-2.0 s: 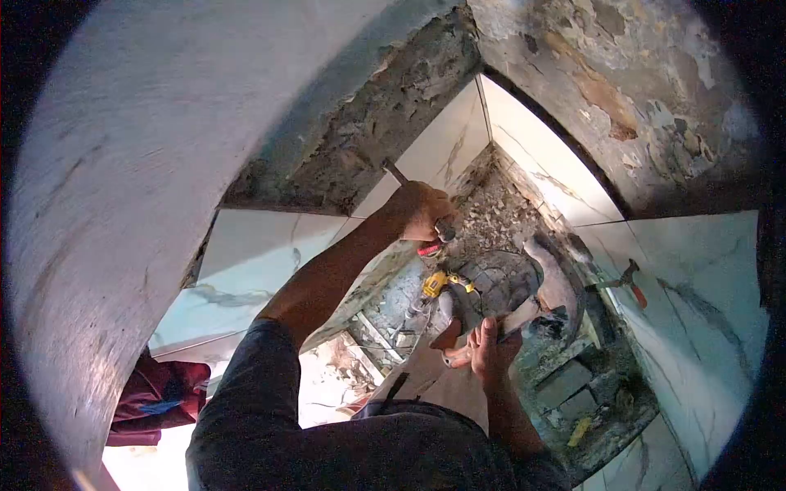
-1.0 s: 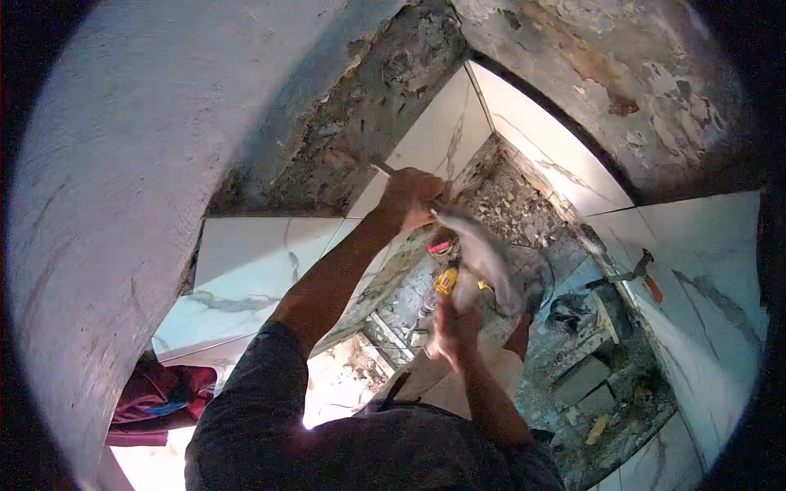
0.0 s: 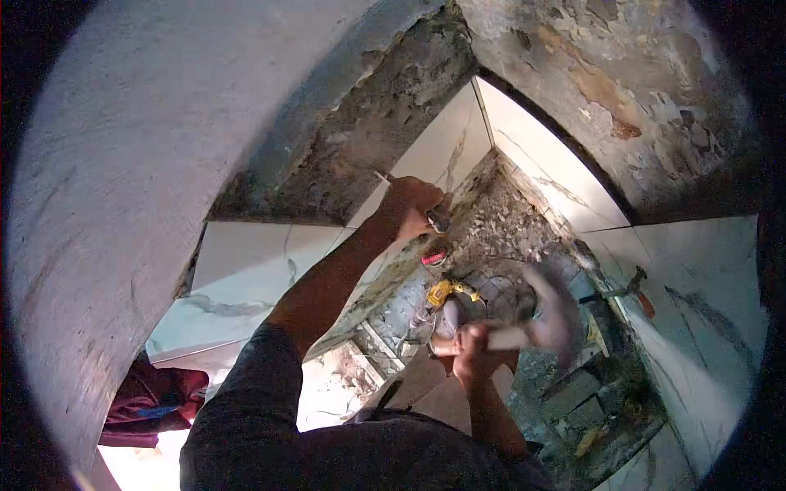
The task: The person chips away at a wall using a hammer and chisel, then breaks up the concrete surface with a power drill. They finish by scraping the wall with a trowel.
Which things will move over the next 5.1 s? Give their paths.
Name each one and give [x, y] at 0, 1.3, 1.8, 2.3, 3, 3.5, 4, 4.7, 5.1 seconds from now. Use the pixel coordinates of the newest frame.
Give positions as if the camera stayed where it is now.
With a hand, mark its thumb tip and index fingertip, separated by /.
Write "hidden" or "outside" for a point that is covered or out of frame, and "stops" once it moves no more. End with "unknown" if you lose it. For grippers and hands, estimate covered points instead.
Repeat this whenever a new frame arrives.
claw hammer with orange handle: [513, 336] [487, 294] [538, 304] [536, 304] [541, 277] [506, 285] [526, 286] [534, 266] [533, 274]
steel hand chisel: [411, 201] [413, 195] [425, 200] [417, 186] [434, 265] [470, 286] [513, 270] [528, 259] [531, 264]
yellow and black power drill: [437, 295] [437, 295] [437, 295] [437, 295] [437, 295] [437, 295] [437, 295] [439, 292] [454, 305]
left hand: [444, 200]/[423, 206] [439, 214]/[437, 203] [450, 241]/[452, 224] [447, 206]/[440, 196] [470, 263]/[444, 266] [461, 256]/[462, 256] [467, 297]/[455, 295] [444, 299]/[433, 285] [461, 317]/[458, 298]
right hand: [465, 321]/[454, 325] [459, 308]/[453, 307] [495, 311]/[500, 324] [488, 305]/[493, 323] [505, 288]/[512, 297] [473, 286]/[476, 282] [513, 284]/[520, 284] [509, 270]/[515, 254] [468, 314]/[467, 308]

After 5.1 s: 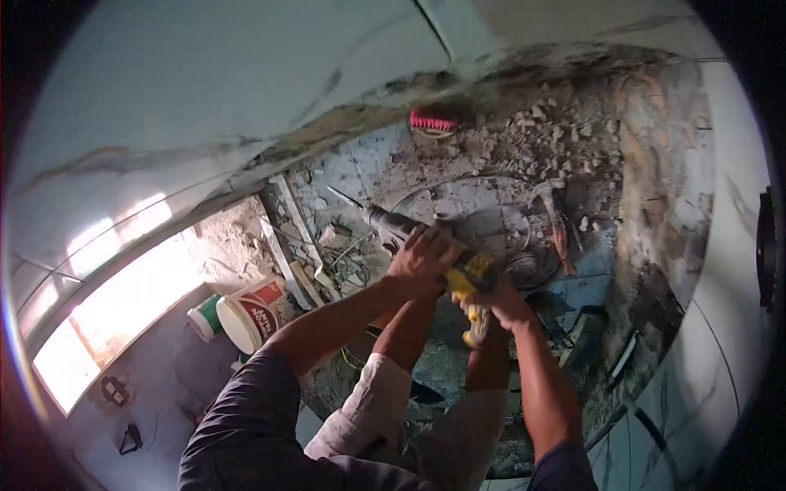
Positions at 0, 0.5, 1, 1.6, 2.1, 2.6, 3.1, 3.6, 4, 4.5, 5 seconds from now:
yellow and black power drill: [445, 255] [463, 464] outside hidden hidden hidden hidden hidden hidden hidden hidden
left hand: [444, 279]/[459, 244] [445, 450]/[462, 426] outside unknown
right hand: [467, 300]/[465, 269] outside/[500, 471] outside unknown

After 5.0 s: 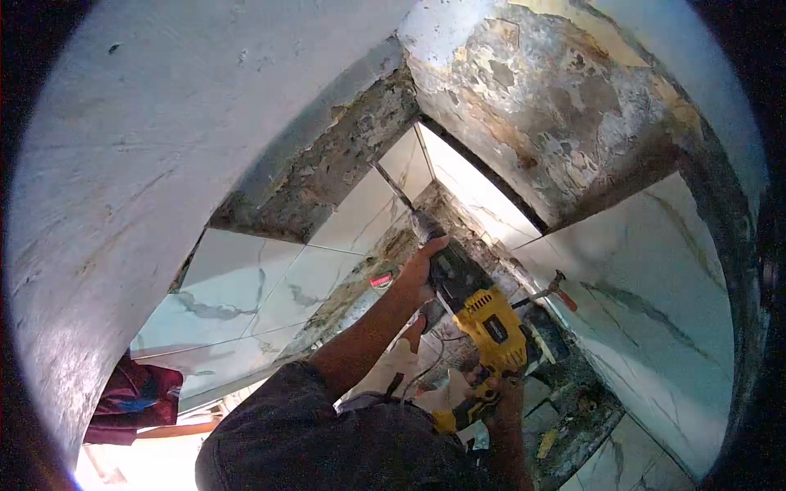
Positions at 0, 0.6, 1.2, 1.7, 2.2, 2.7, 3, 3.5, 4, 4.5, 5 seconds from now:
yellow and black power drill: [472, 298] [480, 300] [482, 289] [473, 277] [479, 294] [460, 281] [460, 278] [458, 266] [466, 266] [455, 248] [454, 274]
left hand: [445, 239]/[454, 245] [453, 241]/[460, 247] [452, 233]/[460, 240] [443, 222]/[452, 230] [449, 239]/[458, 246] [433, 225]/[441, 233] [434, 225]/[438, 232] [431, 214]/[435, 220] [432, 211]/[439, 218] [422, 198]/[430, 207] [426, 224]/[435, 229]
right hand: [493, 382]/[492, 365] [504, 378]/[500, 363] [506, 370]/[503, 354] [502, 361]/[498, 346] [508, 380]/[503, 366] [495, 363]/[486, 355] [489, 354]/[478, 345] [486, 343]/[478, 332] [495, 343]/[485, 334] [486, 346]/[483, 330] [473, 362]/[473, 345]

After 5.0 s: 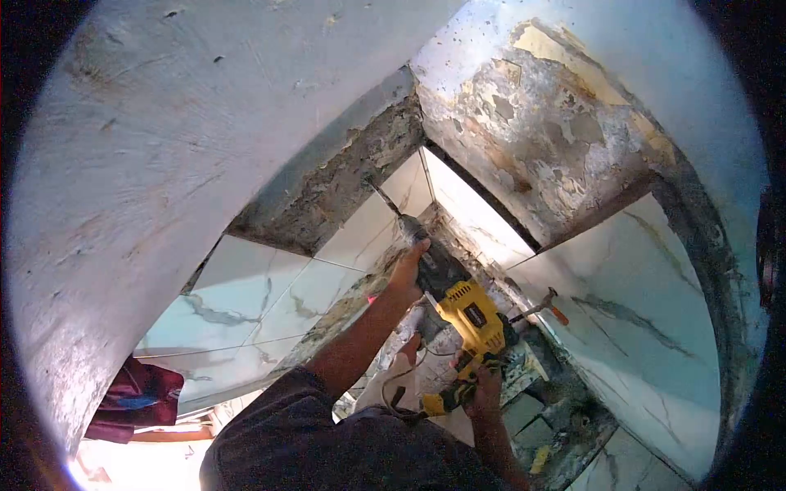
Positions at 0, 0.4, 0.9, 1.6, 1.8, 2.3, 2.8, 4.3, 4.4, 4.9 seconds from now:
yellow and black power drill: [454, 287] [457, 286] [489, 325] [450, 311] [443, 303] [434, 293] [449, 311] [423, 297] [432, 297] [485, 295]
left hand: [430, 242]/[437, 247] [425, 237]/[438, 243] [456, 271]/[468, 275] [426, 262]/[436, 268] [418, 253]/[427, 258] [412, 244]/[418, 251] [424, 257]/[433, 266] [401, 247]/[411, 254] [405, 250]/[414, 255] [447, 249]/[456, 255]
right hand: [472, 367]/[471, 353] [481, 367]/[484, 352] [511, 410]/[509, 399] [472, 392]/[465, 383] [460, 386]/[455, 379] [445, 377]/[441, 374] [470, 397]/[464, 388] [437, 379]/[429, 374] [449, 382]/[441, 377] [507, 382]/[501, 374]

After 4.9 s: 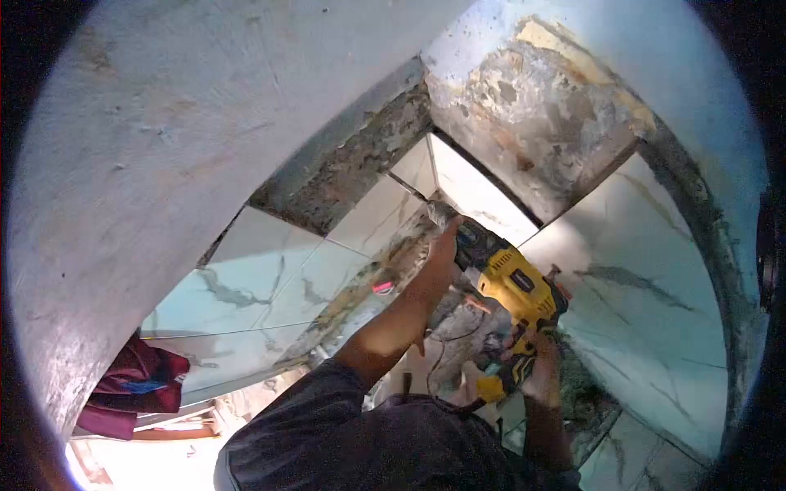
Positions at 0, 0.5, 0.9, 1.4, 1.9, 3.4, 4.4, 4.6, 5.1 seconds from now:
yellow and black power drill: [496, 260] [462, 306] [419, 286] [405, 269] [436, 301] [395, 288] [410, 291] [391, 286] [402, 281]
left hand: [459, 221]/[466, 227] [419, 257]/[445, 259] [378, 240]/[402, 233] [371, 223]/[397, 222] [392, 256]/[415, 251] [359, 240]/[393, 238] [364, 247]/[393, 243] [357, 239]/[384, 237] [356, 242]/[387, 238]
right hand: [522, 341]/[516, 334] [483, 400]/[486, 379] [433, 381]/[439, 366] [412, 362]/[426, 345] [451, 399]/[456, 383] [403, 379]/[441, 338] [428, 384]/[444, 358] [407, 390]/[416, 365] [426, 375]/[447, 340]

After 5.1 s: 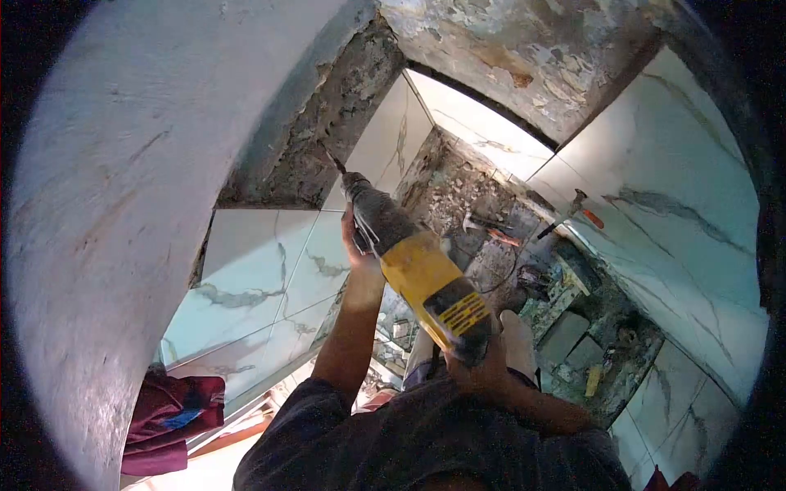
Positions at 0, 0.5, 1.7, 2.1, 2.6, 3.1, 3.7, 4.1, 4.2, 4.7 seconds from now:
yellow and black power drill: [404, 245] [439, 272] [457, 257] [440, 259] [452, 272] [427, 251] [482, 277] [440, 254] [430, 248] [457, 268]
left hand: [345, 212]/[379, 198] [369, 222]/[412, 207] [405, 199]/[425, 202] [384, 200]/[406, 201] [392, 224]/[416, 217] [364, 208]/[388, 199] [390, 240]/[432, 219] [364, 220]/[401, 203] [360, 210]/[393, 198] [380, 224]/[415, 212]
right hand: [451, 351]/[469, 306] [477, 368]/[489, 323] [493, 342]/[489, 325] [476, 349]/[480, 327] [484, 363]/[487, 340] [469, 340]/[478, 316] [521, 356]/[526, 330] [494, 347]/[512, 294] [481, 344]/[499, 290] [506, 368]/[528, 319]

